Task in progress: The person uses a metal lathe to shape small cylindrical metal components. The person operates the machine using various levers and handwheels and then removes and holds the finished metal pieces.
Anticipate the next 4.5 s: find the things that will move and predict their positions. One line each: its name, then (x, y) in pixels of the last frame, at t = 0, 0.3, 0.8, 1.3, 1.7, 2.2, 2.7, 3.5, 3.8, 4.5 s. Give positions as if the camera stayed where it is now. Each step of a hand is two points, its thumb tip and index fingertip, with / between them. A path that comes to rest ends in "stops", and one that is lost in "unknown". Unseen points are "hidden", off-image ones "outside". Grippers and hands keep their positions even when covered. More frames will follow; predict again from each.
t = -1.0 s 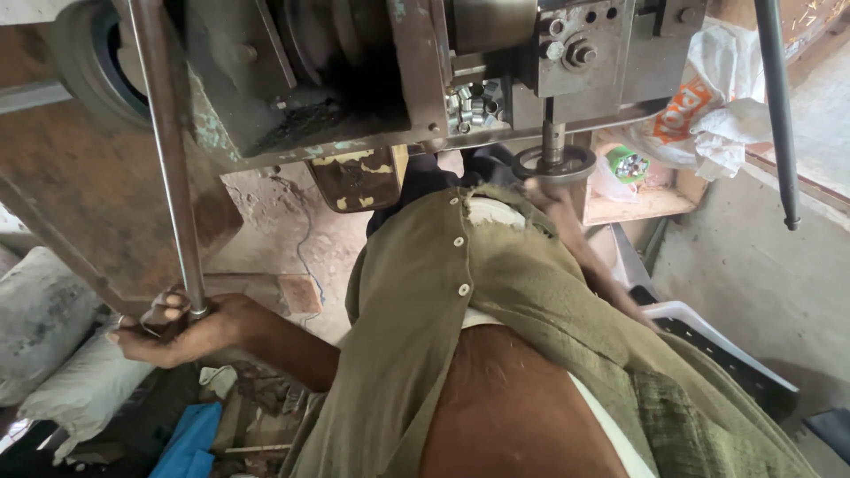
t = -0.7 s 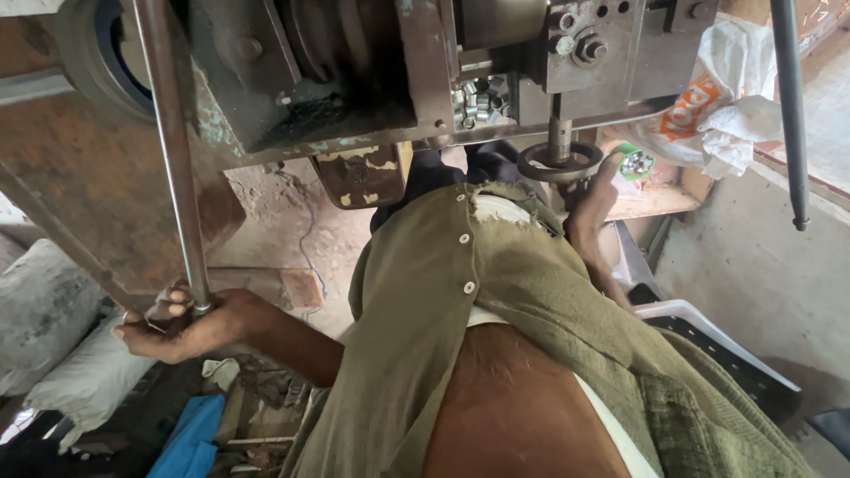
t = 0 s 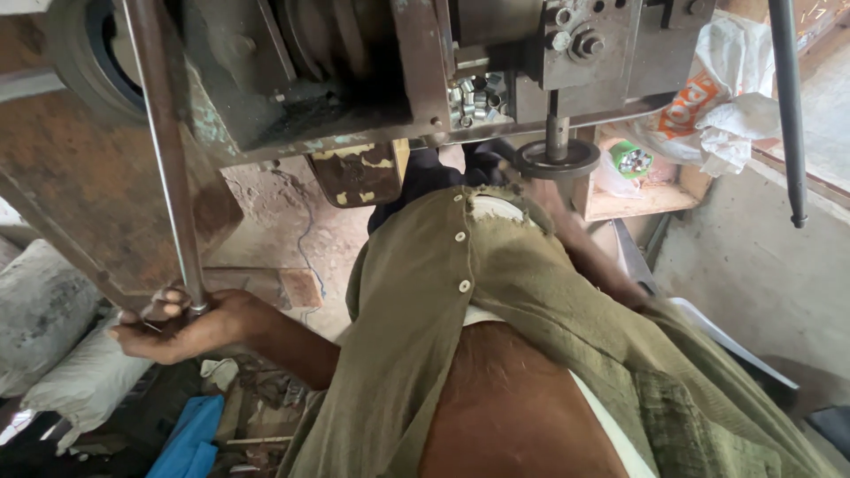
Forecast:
left hand: (135, 350)/(124, 315) (129, 352)/(120, 315) (123, 344)/(132, 316) (153, 334)/(123, 323) (130, 348)/(121, 313) (126, 342)/(133, 315) (126, 345)/(132, 311) (121, 344)/(127, 318) (122, 348)/(130, 318) (164, 334)/(127, 323)
right hand: (509, 172)/(516, 152) (560, 184)/(546, 187) (513, 183)/(512, 163) (539, 177)/(531, 176) (622, 159)/(573, 169) (549, 175)/(557, 168) (537, 189)/(532, 182) (526, 184)/(529, 164) (605, 159)/(569, 155) (551, 173)/(535, 178)

